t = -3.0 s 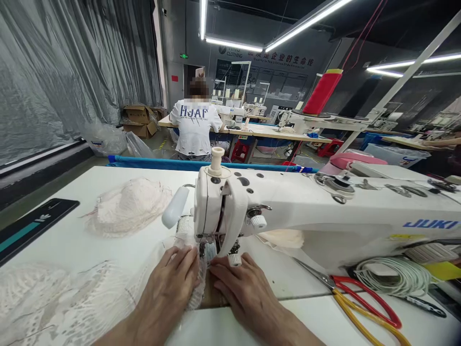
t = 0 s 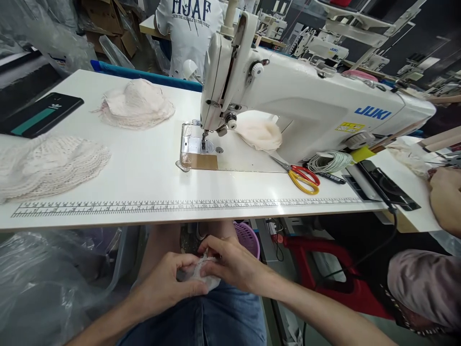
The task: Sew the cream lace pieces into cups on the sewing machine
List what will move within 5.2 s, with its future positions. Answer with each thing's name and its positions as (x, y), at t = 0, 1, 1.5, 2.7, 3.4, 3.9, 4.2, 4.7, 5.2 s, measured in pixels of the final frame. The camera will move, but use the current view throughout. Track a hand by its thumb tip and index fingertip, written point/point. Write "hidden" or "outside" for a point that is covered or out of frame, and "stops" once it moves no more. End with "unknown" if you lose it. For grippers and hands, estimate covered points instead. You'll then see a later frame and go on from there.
cream lace cup piece: (205, 275) (204, 278) (202, 279) (206, 282) (201, 286) (198, 289) (199, 291) (199, 294) (201, 290)
cream lace cup piece: (197, 276) (199, 280) (198, 282) (202, 283) (197, 288) (193, 292) (195, 293) (195, 296) (198, 293)
left hand: (208, 280)/(206, 281) (194, 290)/(193, 290) (191, 281)/(193, 300) (201, 286)/(199, 295) (191, 295)/(193, 300) (184, 296)/(192, 302) (189, 298)/(197, 299) (193, 294)/(199, 299) (197, 298)/(201, 304)
right hand: (204, 269)/(200, 256) (209, 281)/(211, 275) (214, 275)/(221, 272) (207, 286)/(205, 277) (212, 279)/(209, 277) (212, 279)/(212, 279) (210, 282)/(210, 281) stops

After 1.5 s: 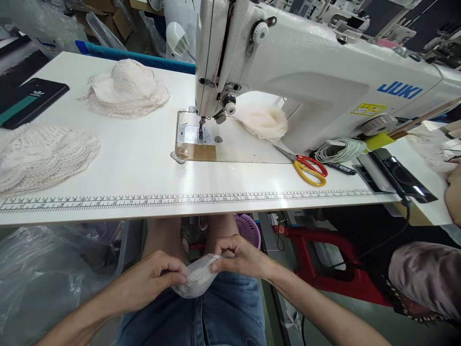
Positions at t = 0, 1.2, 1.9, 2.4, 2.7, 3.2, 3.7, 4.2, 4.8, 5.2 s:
cream lace cup piece: (199, 275) (202, 277) (197, 281) (194, 285) (195, 287) (195, 290) (197, 285) (196, 288) stops
cream lace cup piece: (194, 278) (199, 278) (194, 284) (189, 288) (191, 289) (191, 292) (194, 288) (192, 290) stops
left hand: (187, 276)/(189, 295) (198, 281)/(196, 289) (186, 291)/(189, 295) (180, 292)/(188, 298) (184, 295)/(193, 295) (189, 291)/(195, 295) (193, 294)/(197, 299) (188, 299)/(187, 302) (196, 293)/(177, 297) (192, 288)/(187, 300)
right hand: (210, 272)/(218, 267) (202, 283)/(202, 273) (209, 275)/(206, 272) (209, 276)/(209, 274) (206, 279)/(207, 276) (207, 278)/(206, 276) (206, 277)/(205, 276) (202, 292)/(201, 285) (202, 293)/(200, 287) (202, 287)/(201, 283)

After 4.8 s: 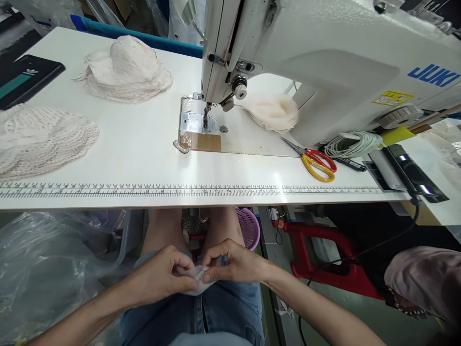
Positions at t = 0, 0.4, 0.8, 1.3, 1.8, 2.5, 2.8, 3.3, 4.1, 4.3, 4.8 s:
cream lace cup piece: (199, 279) (197, 279) (198, 277) (196, 276) (195, 274) (196, 271) (195, 274) (193, 270) (204, 268) (204, 267) (252, 187)
cream lace cup piece: (196, 281) (192, 281) (191, 278) (188, 278) (189, 276) (191, 274) (188, 275) (187, 272) (200, 273) (201, 277) (172, 241)
left hand: (197, 283)/(179, 287) (193, 278)/(189, 289) (186, 277)/(191, 282) (186, 276)/(190, 281) (188, 272)/(189, 280) (195, 274)/(194, 278) (195, 277)/(193, 278) (194, 270)/(181, 273) (211, 254)/(215, 225) (220, 247)/(221, 221) (171, 229)/(171, 240)
right hand: (204, 283)/(202, 278) (204, 278)/(203, 274) (209, 268)/(209, 265) (207, 264)/(208, 262) (207, 262)/(206, 261) (205, 258)/(207, 259) (203, 253)/(205, 255) (202, 264)/(205, 252) (205, 243)/(197, 246) (215, 235)/(205, 236) (306, 140)/(292, 148)

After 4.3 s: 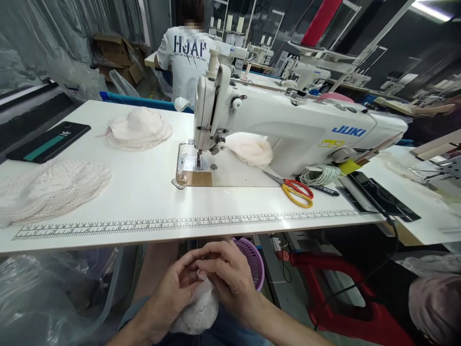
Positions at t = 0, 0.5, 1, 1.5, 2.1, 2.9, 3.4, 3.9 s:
cream lace cup piece: (200, 309) (241, 217) (250, 174) stops
cream lace cup piece: (194, 311) (169, 273) (170, 293) (172, 296) (176, 298) (185, 299) (184, 297) (191, 304)
left hand: (212, 277)/(213, 252) (168, 260)/(167, 272) (171, 263)/(163, 276) (177, 271)/(167, 286) (189, 297)/(182, 304) (201, 291)/(192, 310) (197, 286)/(191, 297) (209, 296)/(203, 309)
right hand: (207, 265)/(198, 266) (268, 181)/(261, 186) (161, 311)/(175, 264) (190, 297)/(188, 297) (204, 274)/(202, 273) (216, 289)/(210, 303) (256, 269)/(246, 272) (217, 296)/(209, 304)

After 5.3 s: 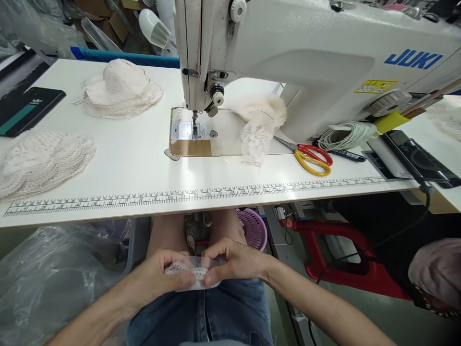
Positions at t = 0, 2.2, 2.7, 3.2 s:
cream lace cup piece: (190, 274) (188, 139) (185, 143) (187, 123)
left hand: (202, 273)/(193, 288) (183, 125)/(187, 137) (185, 123)/(197, 127) (191, 130)/(199, 141)
right hand: (204, 288)/(204, 282) (205, 138)/(201, 142) (202, 135)/(198, 128) (201, 139)/(201, 141)

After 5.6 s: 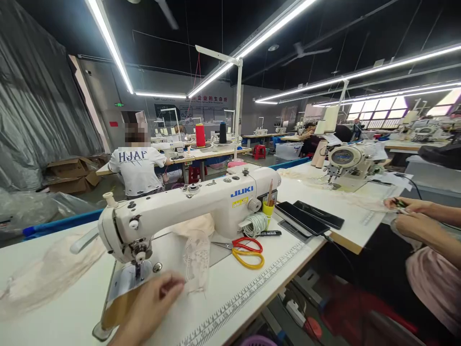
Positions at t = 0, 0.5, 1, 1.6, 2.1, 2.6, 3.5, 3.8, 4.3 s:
cream lace cup piece: (197, 259) (191, 272) outside outside outside outside hidden hidden outside
left hand: (186, 271)/(186, 277) (203, 250)/(201, 258) outside outside outside outside outside outside outside

